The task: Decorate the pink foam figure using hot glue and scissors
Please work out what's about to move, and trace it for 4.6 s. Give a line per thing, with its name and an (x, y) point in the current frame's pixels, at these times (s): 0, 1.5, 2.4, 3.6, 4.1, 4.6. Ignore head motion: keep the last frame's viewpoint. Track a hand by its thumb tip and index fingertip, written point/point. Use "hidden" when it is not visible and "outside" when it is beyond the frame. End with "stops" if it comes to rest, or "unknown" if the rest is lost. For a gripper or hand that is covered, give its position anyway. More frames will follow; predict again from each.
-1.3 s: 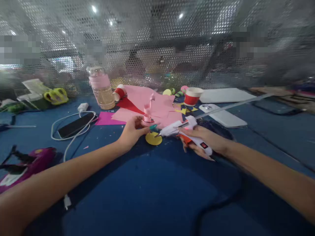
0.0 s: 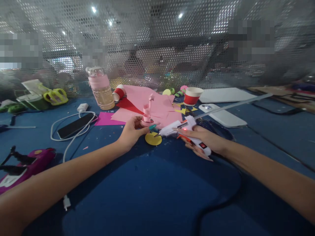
pink foam spiral figure with teal stem: (147, 115) (150, 117) (145, 116) (120, 84) (132, 118) (129, 114)
white hot glue gun: (183, 127) (205, 107) (197, 112) hidden (105, 120) (105, 120)
blue-handled scissors: (215, 127) (215, 127) (215, 127) (215, 127) (205, 124) (198, 122)
left hand: (153, 128)/(147, 120) (156, 130)/(151, 118) (156, 127)/(149, 119) (139, 98)/(128, 93) (147, 125)/(138, 119) (146, 122)/(141, 114)
right hand: (176, 131)/(187, 141) (203, 103)/(197, 109) (192, 110)/(185, 112) unknown

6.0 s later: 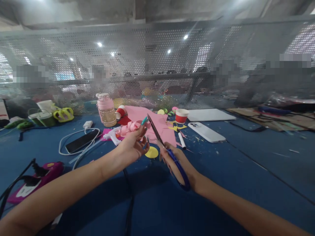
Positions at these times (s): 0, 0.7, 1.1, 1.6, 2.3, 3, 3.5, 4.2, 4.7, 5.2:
pink foam spiral figure with teal stem: (132, 128) (131, 130) (131, 132) (131, 131) (131, 130) (132, 130) (132, 131) (131, 130) (139, 136) (147, 137)
blue-handled scissors: (167, 151) (166, 151) (166, 151) (166, 152) (169, 151) (169, 151) (169, 151) (180, 138) (181, 138) (177, 139)
left hand: (144, 123)/(144, 126) (145, 127)/(143, 127) (145, 128)/(142, 129) (146, 129)/(143, 130) (143, 126)/(143, 126) (145, 125)/(144, 126) (145, 127)/(145, 128) (140, 131)/(138, 130) (152, 141)/(144, 135) (151, 143)/(150, 135)
right hand: (156, 146)/(163, 156) (155, 147)/(162, 157) (154, 149)/(161, 156) (155, 148)/(159, 156) (156, 148)/(162, 157) (156, 148)/(163, 156) (156, 148)/(161, 156) (177, 142)/(184, 144) (179, 142)/(188, 143) (174, 142)/(182, 142)

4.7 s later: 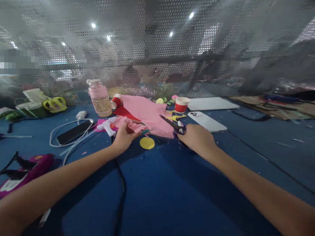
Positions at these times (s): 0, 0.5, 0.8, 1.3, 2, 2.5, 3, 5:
pink foam spiral figure with teal stem: (133, 127) (142, 128) (143, 128) (146, 129) (147, 132) stops
left hand: (146, 132)/(139, 126) (146, 134)/(146, 126) (144, 133)/(146, 125) (146, 135)/(148, 128) (147, 138)/(148, 130) (148, 139)/(148, 132) (149, 140)/(148, 132) (145, 140)/(146, 134)
right hand: (176, 132)/(185, 134) (170, 133)/(179, 132) (170, 133)/(178, 133) (170, 133)/(178, 133) (177, 128)/(184, 130) (176, 130)/(182, 132) (175, 131)/(181, 131) (183, 122)/(185, 118)

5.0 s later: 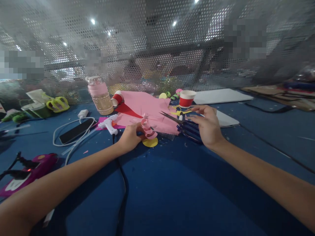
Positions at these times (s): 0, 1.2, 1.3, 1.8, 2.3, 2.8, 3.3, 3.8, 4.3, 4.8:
right hand: (188, 116)/(189, 112) (182, 125)/(181, 123) (182, 125)/(180, 123) (181, 125)/(179, 124) stops

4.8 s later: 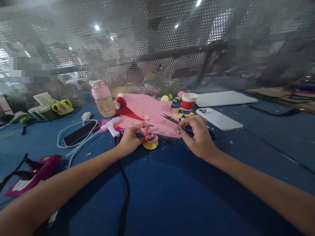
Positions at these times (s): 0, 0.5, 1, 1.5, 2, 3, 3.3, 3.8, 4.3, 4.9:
left hand: (149, 138)/(148, 135) (148, 140)/(151, 134) (150, 140)/(152, 128) (151, 139)/(151, 133) (148, 140)/(149, 134) (153, 142)/(153, 127) (155, 143)/(153, 128) (156, 144)/(155, 127) (156, 143)/(155, 128) (153, 143)/(153, 129)
right hand: (182, 128)/(180, 128) (183, 129)/(180, 128) (183, 129)/(180, 128) (182, 129)/(180, 128) (182, 129)/(180, 129) (175, 140)/(172, 134) (168, 148)/(165, 138) (165, 147)/(163, 141) (168, 153)/(164, 139) (172, 147)/(167, 136)

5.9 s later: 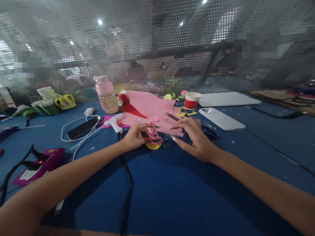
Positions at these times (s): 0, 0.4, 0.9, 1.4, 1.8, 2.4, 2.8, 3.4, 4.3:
pink foam spiral figure with teal stem: (154, 133) (154, 133) (155, 133) (154, 133) (153, 132) (153, 132) (150, 127) (148, 125) (149, 124)
yellow foam circle: (154, 145) (154, 145) (154, 145) (154, 145) (154, 145) (154, 145) (153, 141) (150, 137) (150, 138)
left hand: (155, 141)/(156, 131) (156, 141)/(157, 131) (157, 140)/(156, 132) (156, 140)/(155, 134) (154, 140)/(153, 135) (154, 139)/(153, 134) (154, 138)/(152, 130) (148, 134)/(147, 125) (150, 135)/(147, 126)
right hand: (175, 138)/(173, 130) (175, 136)/(172, 130) (175, 136)/(173, 130) (175, 135)/(173, 130) (176, 135)/(173, 131) (176, 135)/(172, 130) (176, 135)/(172, 126) (190, 127)/(168, 128) (172, 147)/(155, 150)

